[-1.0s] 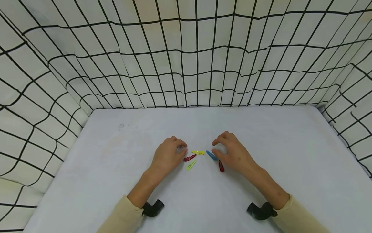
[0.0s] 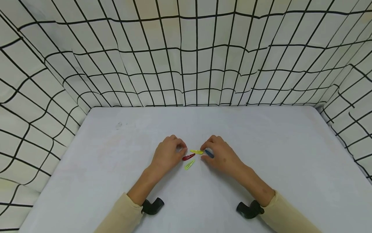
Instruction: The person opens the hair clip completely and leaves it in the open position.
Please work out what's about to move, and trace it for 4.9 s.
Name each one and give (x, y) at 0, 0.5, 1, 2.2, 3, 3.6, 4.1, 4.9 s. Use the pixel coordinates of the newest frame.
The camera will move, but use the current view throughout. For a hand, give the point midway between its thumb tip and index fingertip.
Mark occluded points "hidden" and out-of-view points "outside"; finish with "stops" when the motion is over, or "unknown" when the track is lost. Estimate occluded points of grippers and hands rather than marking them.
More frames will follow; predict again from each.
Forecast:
yellow hair clip: (197, 152) (197, 152) (196, 151) (195, 149) (195, 143) stops
left hand: (179, 150) (180, 150) (181, 150) (181, 149) (182, 145) (184, 146) stops
right hand: (195, 155) (194, 154) (192, 153) (192, 149) (192, 143) stops

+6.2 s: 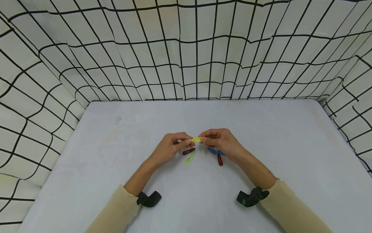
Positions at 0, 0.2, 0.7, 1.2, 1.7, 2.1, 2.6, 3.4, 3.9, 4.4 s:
yellow hair clip: (196, 140) (196, 140) (196, 138) (196, 138) (196, 139) (195, 140) (196, 141) (199, 140) (203, 139) (208, 137)
right hand: (193, 138) (192, 138) (193, 137) (192, 138) (190, 140) (190, 141) (191, 142) (194, 142) (198, 140) (203, 139)

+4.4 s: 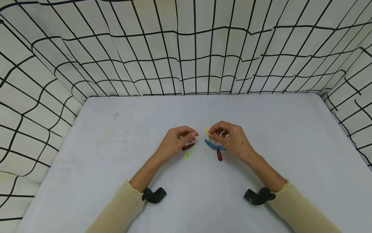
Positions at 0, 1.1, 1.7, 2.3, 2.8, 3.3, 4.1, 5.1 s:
yellow hair clip: (208, 133) (223, 130) (230, 130) (239, 130) (244, 132) stops
left hand: (189, 135) (185, 138) (182, 140) (179, 142) (178, 143) stops
right hand: (202, 135) (217, 131) (224, 130) (232, 129) (237, 130) (238, 130) (238, 128) (232, 126)

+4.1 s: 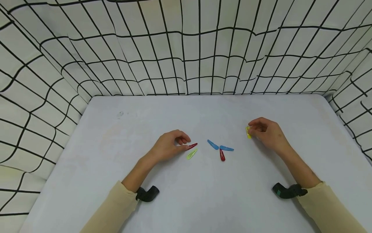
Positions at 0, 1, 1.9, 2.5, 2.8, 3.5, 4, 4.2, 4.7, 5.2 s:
right hand: (241, 128) (235, 126) (211, 139) (202, 144) (200, 145) (193, 147) (188, 149) (188, 150) (191, 146) (194, 145)

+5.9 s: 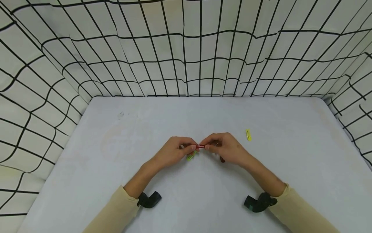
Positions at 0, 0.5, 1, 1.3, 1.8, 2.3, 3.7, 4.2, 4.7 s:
right hand: (196, 147) (196, 147) (198, 147) (199, 147) (199, 146) (199, 146) (198, 147) (198, 144) (201, 138)

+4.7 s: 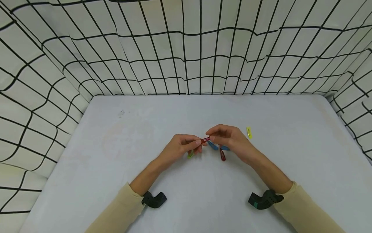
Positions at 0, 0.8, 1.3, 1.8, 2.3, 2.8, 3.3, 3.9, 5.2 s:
red hair clip: (205, 140) (205, 137) (207, 137) (212, 133) (215, 135) (216, 134) (214, 133) stops
left hand: (195, 144) (196, 142) (198, 142) (201, 137) (205, 134) (206, 133) (204, 133) stops
right hand: (201, 136) (201, 137) (204, 135) (209, 132) (211, 131) (212, 130) (211, 129) (209, 130) (209, 132)

